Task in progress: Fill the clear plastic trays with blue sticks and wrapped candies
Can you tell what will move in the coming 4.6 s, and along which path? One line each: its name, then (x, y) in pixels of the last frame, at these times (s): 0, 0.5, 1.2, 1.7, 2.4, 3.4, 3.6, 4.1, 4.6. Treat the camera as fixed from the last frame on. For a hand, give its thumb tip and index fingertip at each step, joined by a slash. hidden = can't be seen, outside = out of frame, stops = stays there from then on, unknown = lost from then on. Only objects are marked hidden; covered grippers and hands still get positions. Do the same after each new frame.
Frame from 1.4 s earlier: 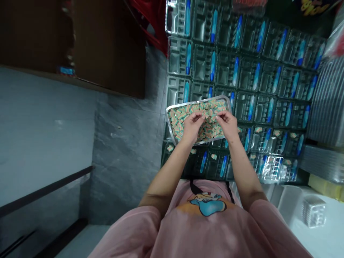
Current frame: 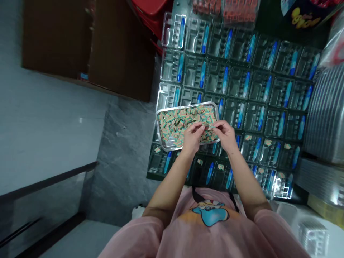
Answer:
tan and green wrapped candy: (210, 128) (215, 123) (295, 114) (290, 114) (291, 116) stops
left hand: (205, 127)/(203, 124) (215, 127)/(211, 122) (236, 129)/(233, 124) (233, 128)/(230, 123) (219, 132)/(220, 127) (185, 125)/(187, 123) (186, 121)/(186, 117) (184, 124)/(186, 121) (184, 125)/(186, 123)
right hand: (212, 128)/(213, 127) (218, 125)/(217, 122) (292, 115)/(296, 114) (290, 115)/(289, 114) (295, 116)/(290, 115) (198, 112)/(196, 111) (198, 114)/(199, 113) (189, 125)/(191, 122) (190, 124)/(190, 122)

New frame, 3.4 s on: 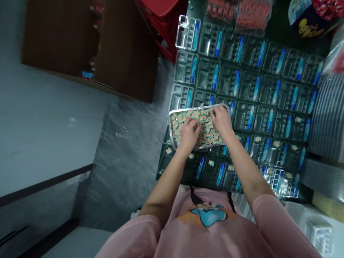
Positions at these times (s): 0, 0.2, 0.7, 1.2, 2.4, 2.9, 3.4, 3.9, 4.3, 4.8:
tan and green wrapped candy: hidden hidden (204, 122) (203, 123) (256, 128) (288, 112) (268, 126) (239, 122) (236, 123) (286, 114)
left hand: (200, 126)/(202, 123) (202, 122)/(201, 117) (201, 125)/(202, 122) (201, 125)/(201, 124) (246, 136)/(250, 130) (246, 134)/(249, 129) (261, 123)/(259, 120) (228, 119)/(225, 119) (232, 126)/(227, 122) (240, 128)/(238, 124)
right hand: (212, 113)/(210, 112) (213, 115)/(213, 114) (206, 125)/(207, 123) (207, 124)/(206, 122) (250, 130)/(247, 128) (285, 109)/(284, 112) (262, 126)/(258, 125) (234, 124)/(235, 121) (233, 124)/(231, 121) (283, 114)/(283, 113)

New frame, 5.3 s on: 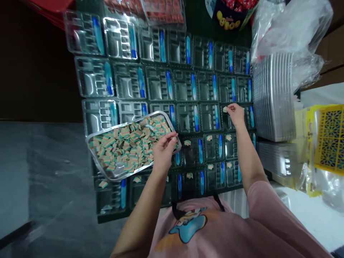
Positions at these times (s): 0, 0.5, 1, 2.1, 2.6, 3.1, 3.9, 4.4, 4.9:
left hand: (176, 139)/(175, 134) (177, 138)/(175, 131) (172, 140)/(172, 133) (125, 152)/(128, 145) (115, 149)/(119, 142) (132, 145)/(133, 138) (125, 149)/(131, 140) (108, 154)/(109, 151) (115, 159)/(121, 154)
right hand: (225, 108)/(227, 108) (226, 109)/(225, 109) (227, 111)/(225, 111) (152, 126)/(148, 124) (150, 127)/(149, 127) (135, 144)/(137, 140) (129, 146)/(128, 146) (145, 147)/(143, 143) (134, 146)/(134, 145)

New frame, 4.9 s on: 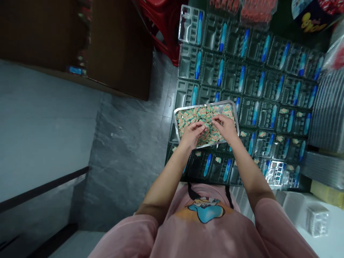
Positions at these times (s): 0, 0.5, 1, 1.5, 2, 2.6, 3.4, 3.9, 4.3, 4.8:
tan and green wrapped candy: hidden (213, 123) (234, 121) (267, 102) (262, 105) stops
left hand: (206, 127)/(203, 125) (213, 125)/(210, 121) (238, 124)/(233, 120) (241, 120)/(238, 117) (240, 119)/(236, 115) (224, 116)/(221, 113) (203, 120)/(203, 116) (200, 119)/(200, 115) (204, 118)/(204, 114) (216, 122)/(214, 116)
right hand: (212, 121)/(210, 121) (215, 123)/(211, 122) (238, 124)/(234, 121) (269, 102)/(269, 102) (266, 104)/(263, 103) (266, 103)/(263, 102) (231, 110)/(228, 110) (229, 110)/(226, 108) (226, 112)/(223, 107) (216, 121)/(218, 114)

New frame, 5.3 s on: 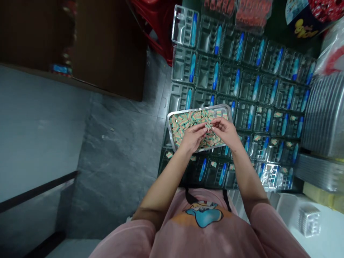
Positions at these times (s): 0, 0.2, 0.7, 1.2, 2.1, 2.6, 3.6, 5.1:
tan and green wrapped candy: (209, 125) (208, 128) (201, 130) (210, 129) (270, 113) (304, 85) (300, 86) (298, 91)
left hand: (209, 129)/(207, 124) (208, 130)/(206, 125) (202, 131)/(199, 127) (209, 131)/(206, 126) (247, 121)/(239, 112) (243, 118)/(238, 114) (231, 115)/(227, 110) (190, 129)/(189, 123)
right hand: (211, 128)/(211, 125) (210, 130)/(208, 126) (222, 112)/(220, 110) (220, 116)/(219, 117) (251, 116)/(247, 115) (298, 88)/(297, 87) (293, 87)/(290, 85) (226, 119)/(225, 119)

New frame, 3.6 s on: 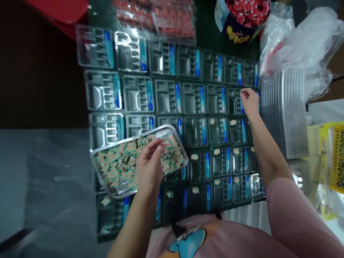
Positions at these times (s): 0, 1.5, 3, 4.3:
left hand: (162, 146)/(159, 139) (100, 180)/(104, 170) (96, 186)/(102, 174) (123, 169)/(127, 162)
right hand: (241, 94)/(239, 92) (176, 142)/(175, 142) (158, 139)/(157, 139) (132, 170)/(138, 164)

